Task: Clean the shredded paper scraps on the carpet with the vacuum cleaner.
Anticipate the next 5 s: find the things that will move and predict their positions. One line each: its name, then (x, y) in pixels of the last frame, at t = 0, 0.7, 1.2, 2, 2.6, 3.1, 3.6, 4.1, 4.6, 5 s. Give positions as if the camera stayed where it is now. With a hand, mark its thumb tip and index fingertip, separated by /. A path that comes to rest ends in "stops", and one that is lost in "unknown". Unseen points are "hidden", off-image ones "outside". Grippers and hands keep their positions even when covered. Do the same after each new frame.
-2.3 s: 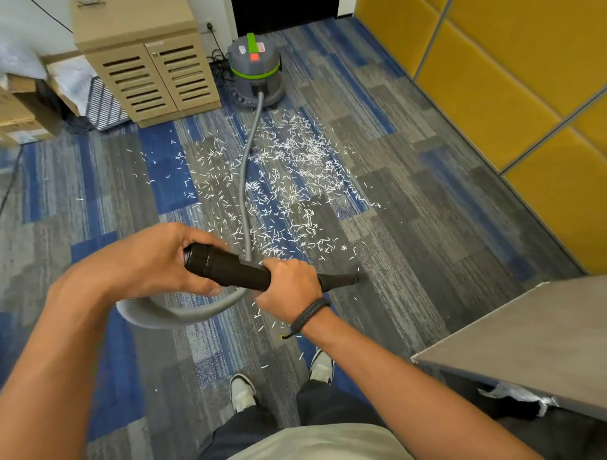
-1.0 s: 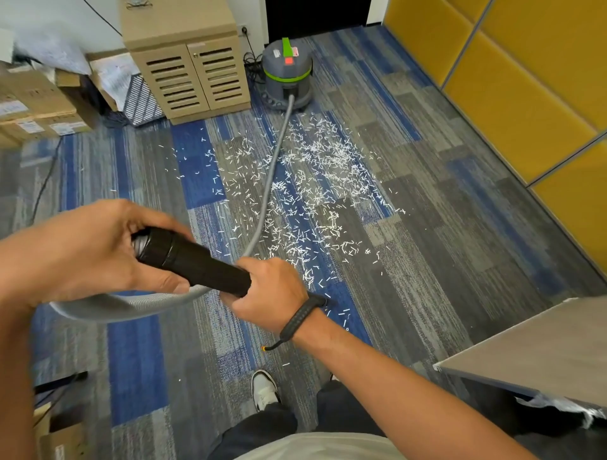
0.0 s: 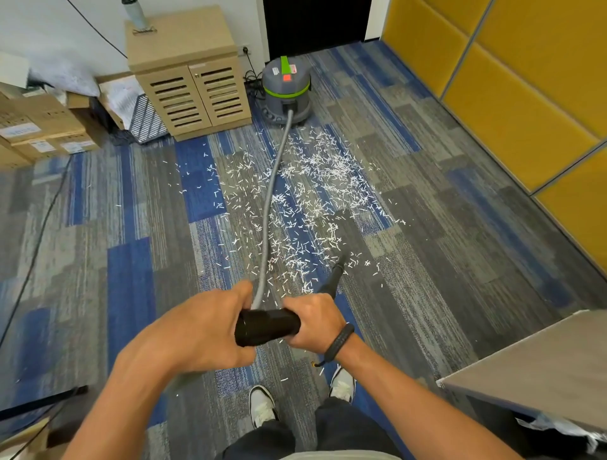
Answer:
black vacuum wand with grey hose: (277, 323) (314, 312) (337, 311) (336, 309) (351, 301) (343, 310) (322, 316) (306, 299) (320, 294) (306, 300)
left hand: (253, 353)/(245, 317) (303, 333)/(297, 311) (324, 326)/(318, 299) (310, 329)/(305, 311) (326, 317)/(322, 297) (321, 320)/(314, 299) (304, 331)/(289, 318) (289, 315)/(280, 303) (302, 307)/(292, 297) (291, 318)/(286, 301)
right hand: (279, 323)/(285, 317) (312, 314)/(319, 308) (337, 315)/(343, 308) (333, 316)/(344, 311) (349, 306)/(355, 301) (344, 316)/(349, 309) (322, 319)/(328, 311) (302, 301)/(308, 295) (318, 296)/(323, 291) (301, 303)/(309, 294)

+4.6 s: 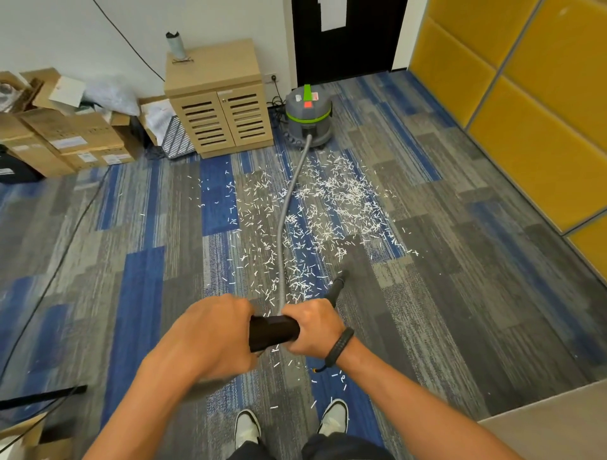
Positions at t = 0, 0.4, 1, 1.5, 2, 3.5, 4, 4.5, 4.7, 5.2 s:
black vacuum wand with grey hose: (280, 329) (263, 334) (156, 394) (110, 425) (116, 416) (69, 432) (66, 427) (47, 459) (68, 457) (92, 456)
left hand: (252, 342)/(245, 331) (239, 353)/(238, 334) (104, 423)/(110, 401) (47, 457)/(59, 438) (53, 450)/(64, 430) outside outside outside outside outside/(12, 459)
right hand: (281, 331)/(288, 325) (261, 336)/(272, 328) (163, 393)/(174, 383) (124, 417)/(134, 410) (128, 408)/(139, 401) (143, 420)/(142, 402) (166, 429)/(164, 414) (167, 458)/(171, 443) outside/(182, 448) outside/(195, 448)

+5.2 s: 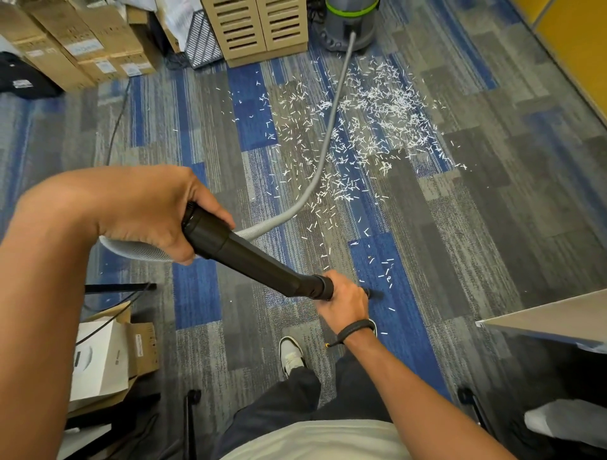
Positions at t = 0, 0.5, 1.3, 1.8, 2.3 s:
black vacuum wand with grey hose: (264, 268) (275, 278) (286, 250) (298, 224) (316, 196)
left hand: (198, 269)/(247, 231) (209, 271)/(256, 237) (238, 247)/(271, 202) (257, 219)/(286, 173) (292, 188)/(313, 136)
right hand: (317, 298)/(323, 286) (327, 311)/(331, 301) (336, 295)/(342, 289) (348, 270)/(353, 263) (360, 232)/(361, 225)

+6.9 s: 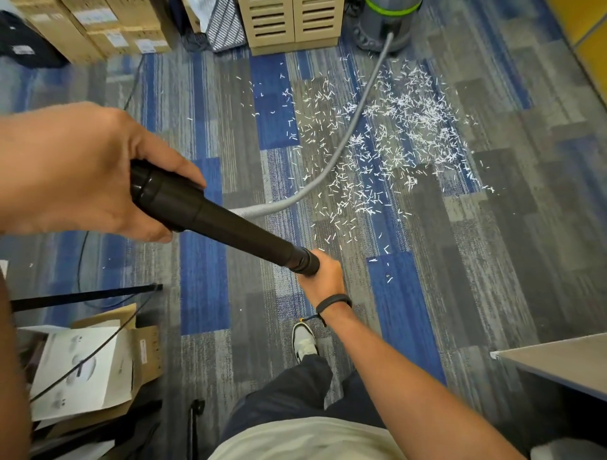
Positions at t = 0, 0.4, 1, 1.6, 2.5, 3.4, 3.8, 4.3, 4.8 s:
black vacuum wand with grey hose: (239, 232) (234, 236) (294, 230) (359, 233) (386, 188) (323, 182) (259, 166) (250, 169) (275, 198)
left hand: (177, 256)/(203, 199) (189, 94)/(214, 72) (268, 264)/(302, 209) (380, 257)/(397, 191) (383, 186)/(388, 164) (302, 189)/(315, 140) (225, 158)/(238, 109) (204, 145)/(211, 111) (237, 192)/(244, 160)
right hand: (305, 272)/(302, 270) (298, 287)/(300, 282) (348, 266)/(342, 261) (391, 270)/(390, 268) (394, 221)/(402, 217) (342, 209)/(345, 204) (288, 204)/(294, 201) (283, 204)/(285, 195) (293, 199)/(297, 188)

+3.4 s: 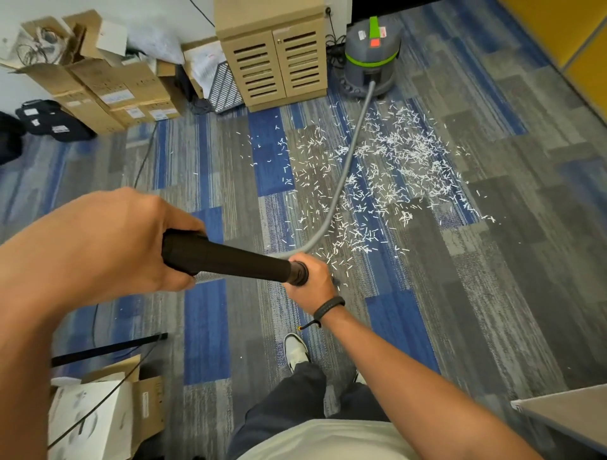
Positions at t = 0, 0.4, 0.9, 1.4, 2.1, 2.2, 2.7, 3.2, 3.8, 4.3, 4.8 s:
black vacuum wand with grey hose: (247, 264) (189, 254) (182, 257) (214, 275) (189, 332) (193, 356) (216, 399) (213, 395) (209, 377) (235, 345) (264, 349)
left hand: (185, 296)/(200, 251) (122, 274)/(133, 233) (102, 267)/(112, 235) (149, 292)/(157, 262) (145, 343)/(160, 327) (150, 363)/(167, 343) (165, 409)/(181, 391) (166, 406)/(191, 389) (162, 385)/(190, 366) (192, 353)/(208, 338) (224, 353)/(241, 336)
right hand: (290, 274)/(290, 271) (238, 273)/(243, 270) (235, 273)/(234, 265) (250, 264)/(252, 255) (187, 340)/(188, 328) (190, 362)/(186, 346) (215, 401)/(209, 389) (215, 395)/(218, 383) (204, 383)/(218, 371) (228, 350)/(233, 335) (251, 350)/(260, 336)

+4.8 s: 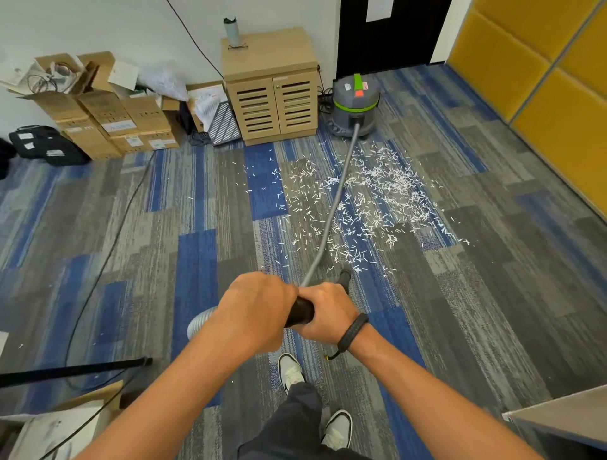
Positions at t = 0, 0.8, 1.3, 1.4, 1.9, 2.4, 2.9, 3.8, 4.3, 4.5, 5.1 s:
black vacuum wand with grey hose: (302, 310) (286, 319) (317, 313) (327, 311) (324, 312) (323, 312) (294, 311) (310, 303) (295, 302) (290, 306) (298, 299)
left hand: (272, 306)/(284, 295) (256, 315)/(267, 305) (288, 306)/(298, 297) (301, 304)/(311, 292) (301, 306)/(313, 295) (300, 305)/(315, 293) (269, 303)/(283, 294) (285, 298)/(296, 286) (267, 297)/(279, 285) (262, 299)/(272, 288) (268, 297)/(276, 285)
right hand: (287, 315)/(294, 305) (275, 326)/(280, 313) (307, 319)/(311, 308) (318, 317)/(319, 305) (316, 317)/(320, 308) (317, 319)/(321, 309) (287, 316)/(292, 305) (301, 308)/(305, 299) (284, 307)/(288, 298) (279, 310)/(282, 300) (286, 304)/(289, 295)

